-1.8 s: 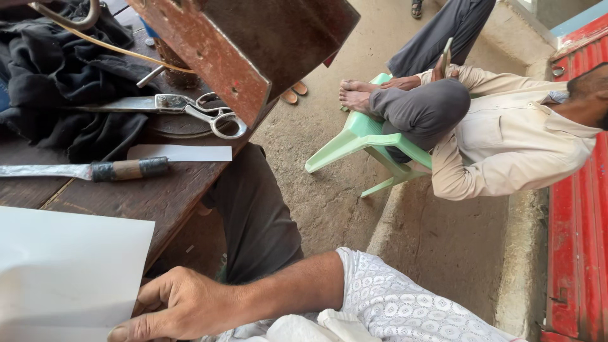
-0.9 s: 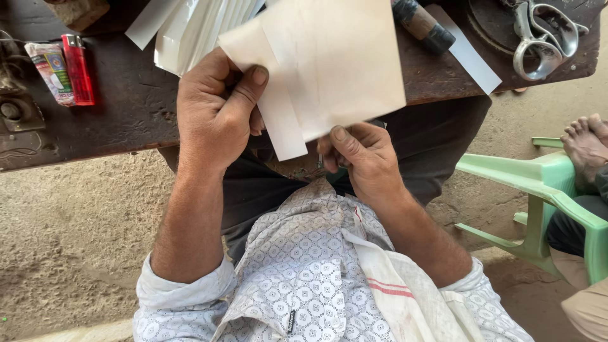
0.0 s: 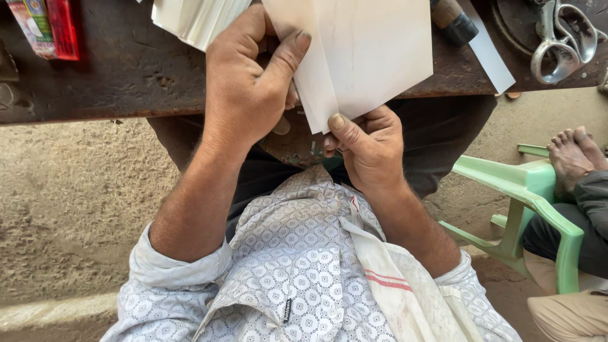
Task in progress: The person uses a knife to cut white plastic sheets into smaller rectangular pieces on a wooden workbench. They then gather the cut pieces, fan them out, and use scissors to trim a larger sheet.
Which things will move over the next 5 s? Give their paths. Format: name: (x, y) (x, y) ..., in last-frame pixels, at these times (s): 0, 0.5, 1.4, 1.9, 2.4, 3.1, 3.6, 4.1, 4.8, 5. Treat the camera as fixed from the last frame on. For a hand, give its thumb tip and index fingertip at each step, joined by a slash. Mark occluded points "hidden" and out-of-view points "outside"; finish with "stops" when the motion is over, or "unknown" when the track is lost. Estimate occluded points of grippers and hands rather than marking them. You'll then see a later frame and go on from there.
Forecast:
large white plastic sheet: (366, 48) (350, 53) (344, 46) (340, 29) (342, 23) (346, 24) (346, 25) (353, 10) outside outside
narrow white plastic strip: (312, 71) (311, 69) (306, 63) (299, 51) (305, 46) (306, 48) (307, 48) (298, 32) (242, 1) (257, 10)
left hand: (301, 34)/(299, 43) (295, 40)/(296, 42) (291, 38)/(294, 47) (280, 24)/(291, 49) (290, 22)/(300, 47) (294, 19)/(305, 46) (288, 18)/(301, 49) outside/(292, 28) outside/(233, 6) outside/(248, 6)
right hand: (339, 117)/(335, 109) (351, 107)/(331, 108) (349, 107)/(330, 111) (344, 109)/(326, 115) (341, 107)/(323, 111) (347, 106)/(328, 111) (344, 107)/(325, 111) (330, 109)/(313, 108) (549, 42)/(555, 20) (568, 54)/(582, 33)

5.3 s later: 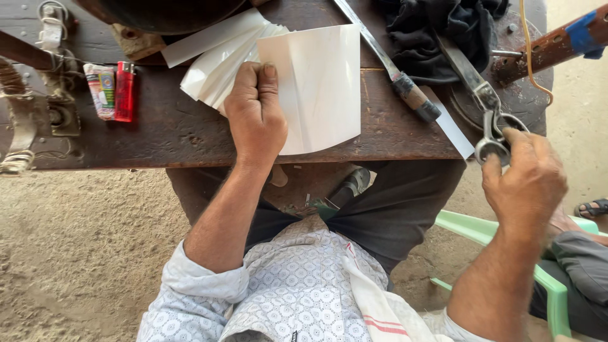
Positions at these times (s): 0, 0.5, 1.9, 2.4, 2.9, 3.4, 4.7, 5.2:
large white plastic sheet: (313, 89) (329, 76) (359, 38) (363, 44) (361, 57) (369, 60) (371, 67) (376, 69)
narrow white plastic strip: (283, 95) (299, 79) (325, 46) (334, 51) (338, 66) (336, 63) (333, 71) (338, 74)
large metal scissors: (485, 99) (475, 150) (342, 193) (344, 186) (345, 180) (343, 183) stops
left hand: (270, 67)/(276, 88) (285, 44)/(289, 66) (311, 3)/(320, 34) (313, 7)/(321, 37) (317, 18)/(329, 15) (316, 21)/(328, 17) (314, 27)/(326, 37) (319, 34)/(329, 46)
right hand: (493, 156)/(507, 141) (455, 184)/(469, 184) (351, 245)/(335, 235) (349, 240)/(330, 228) (342, 232)/(332, 226) stops

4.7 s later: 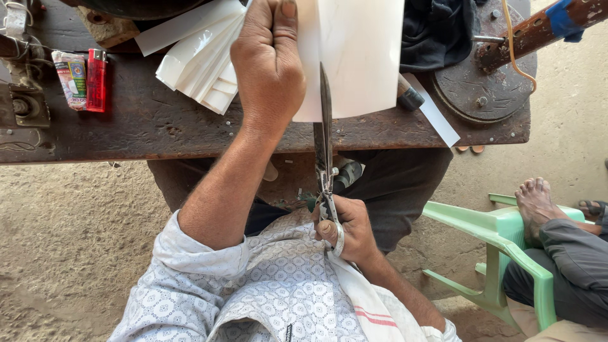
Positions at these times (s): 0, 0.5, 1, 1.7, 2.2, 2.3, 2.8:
large white plastic sheet: (348, 49) (352, 52) (355, 63) (355, 66) (357, 80) (357, 81) (349, 83)
narrow white plastic strip: (310, 55) (314, 58) (323, 68) (324, 71) (329, 84) stops
large metal scissors: (325, 176) (328, 174) (331, 171) (331, 168) (335, 163) stops
left hand: (287, 8)/(301, 19) (292, 14)/(305, 29) (305, 27)/(313, 55) (309, 35)/(316, 58) (314, 54)/(320, 76) stops
right hand: (322, 228)/(317, 222) (323, 224)/(317, 221) (326, 223)/(316, 218) (322, 217)/(318, 220) (328, 212)/(319, 209) (327, 210)/(319, 209) (325, 208)/(318, 207)

